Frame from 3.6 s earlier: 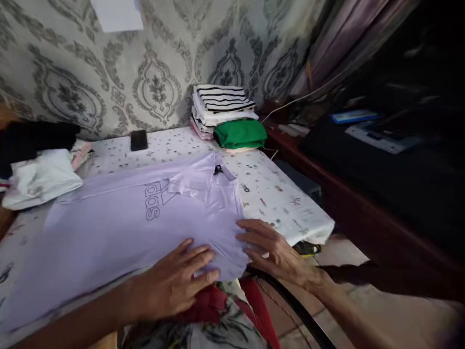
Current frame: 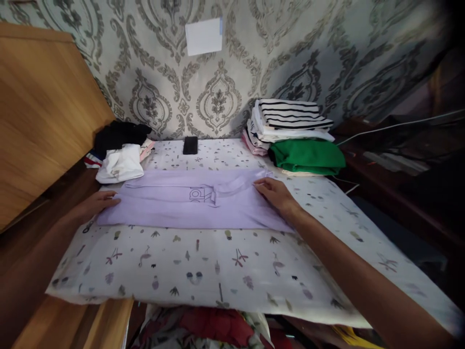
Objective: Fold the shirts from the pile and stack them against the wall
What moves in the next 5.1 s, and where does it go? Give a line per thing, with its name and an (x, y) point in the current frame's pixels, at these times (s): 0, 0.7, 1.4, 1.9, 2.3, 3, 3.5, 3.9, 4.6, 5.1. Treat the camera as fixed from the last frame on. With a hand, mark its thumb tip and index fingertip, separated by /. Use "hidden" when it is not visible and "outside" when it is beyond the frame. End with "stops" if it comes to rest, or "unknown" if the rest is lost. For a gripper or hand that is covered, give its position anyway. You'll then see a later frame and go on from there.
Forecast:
lavender Adidas T-shirt: (193, 201) (192, 201) (193, 200) (198, 200) (202, 195) (208, 204) (203, 204) (200, 206) (195, 202) (200, 201)
right hand: (252, 183)/(254, 184) (266, 212)/(270, 199) (299, 209)/(285, 205) (298, 221)/(291, 206) (300, 222)/(294, 205) (320, 218)/(307, 219) (301, 225)/(296, 222) (308, 209)/(294, 217) (299, 224)/(299, 228) (261, 192)/(256, 187)

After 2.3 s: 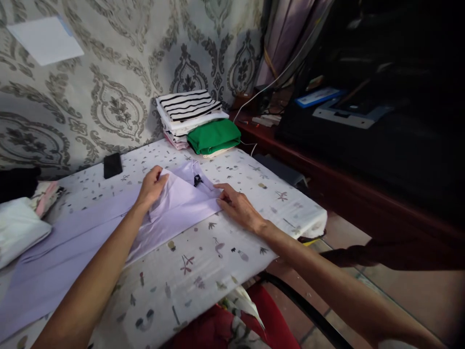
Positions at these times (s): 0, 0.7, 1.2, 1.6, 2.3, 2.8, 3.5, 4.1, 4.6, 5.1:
lavender Adidas T-shirt: (120, 225) (134, 230) (130, 232) (125, 237) (124, 233) (129, 228) (136, 221) (137, 220) (138, 220) (144, 218)
right hand: (220, 200)/(212, 187) (229, 190)/(224, 195) (223, 201)/(220, 201) (220, 187)/(217, 197) (224, 200)/(224, 204) (184, 189)/(181, 185) (171, 174)/(170, 175) (171, 173)/(168, 170) (172, 174)/(167, 172) (172, 175)/(168, 175)

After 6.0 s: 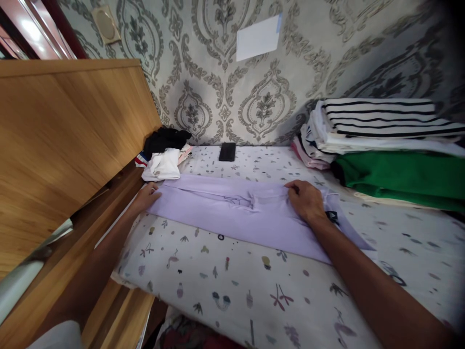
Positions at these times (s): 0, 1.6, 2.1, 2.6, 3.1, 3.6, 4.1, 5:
lavender Adidas T-shirt: (234, 209) (243, 209) (276, 213) (267, 208) (262, 211) stops
left hand: (160, 193)/(157, 191) (169, 185)/(164, 186) (225, 182)/(220, 181) (211, 191)/(215, 186) (213, 203)/(213, 188) (215, 211)/(216, 195) (243, 200)/(243, 188) (214, 173)/(213, 175)
right hand: (290, 189)/(282, 187) (216, 209)/(210, 199) (254, 184)/(234, 187) (231, 199)/(230, 190) (241, 205)/(236, 190) (240, 206)/(238, 183) (244, 203)/(250, 186) (220, 202)/(225, 189)

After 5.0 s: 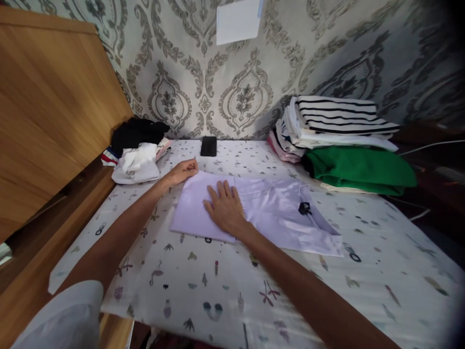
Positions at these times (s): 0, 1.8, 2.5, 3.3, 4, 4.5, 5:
lavender Adidas T-shirt: (247, 210) (283, 218) (285, 212) (291, 213) (285, 214) (288, 214) (286, 218)
left hand: (197, 171)/(195, 172) (289, 193)/(279, 188) (318, 226)/(309, 202) (326, 229)/(315, 205) (304, 256)/(296, 223) (264, 205)/(255, 205) (268, 199)/(256, 201)
right hand: (205, 201)/(209, 187) (310, 186)/(269, 179) (319, 194)/(308, 180) (321, 202)/(309, 188) (289, 195)/(284, 185) (297, 192)/(296, 182) (260, 178)/(256, 171)

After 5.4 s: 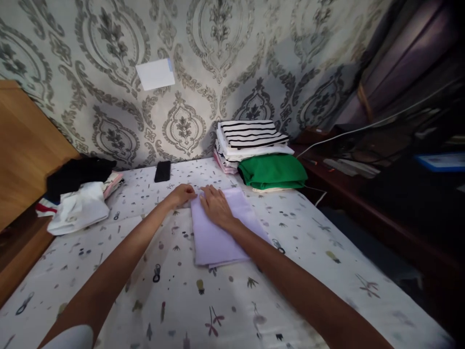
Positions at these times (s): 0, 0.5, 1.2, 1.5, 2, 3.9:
left hand: (200, 194)/(194, 195) (203, 193)/(194, 194) (183, 310)/(194, 308) outside (200, 261)/(194, 255) (210, 234)/(196, 218)
right hand: (201, 196)/(200, 188) (189, 206)/(198, 189) (191, 204)/(194, 195) (197, 204)/(198, 197) (199, 208)/(198, 204) unknown

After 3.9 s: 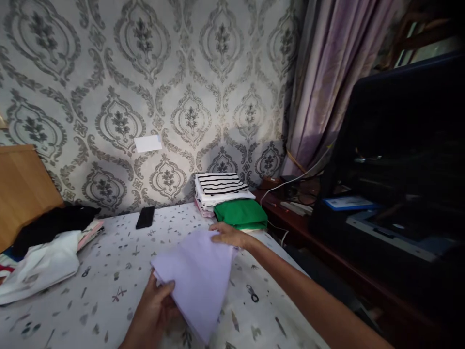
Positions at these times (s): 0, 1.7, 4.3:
lavender Adidas T-shirt: (198, 276) (215, 187) (215, 187)
black shirt: (54, 222) (54, 222) (172, 296)
left hand: (180, 277)/(170, 262) outside (93, 251)/(99, 244)

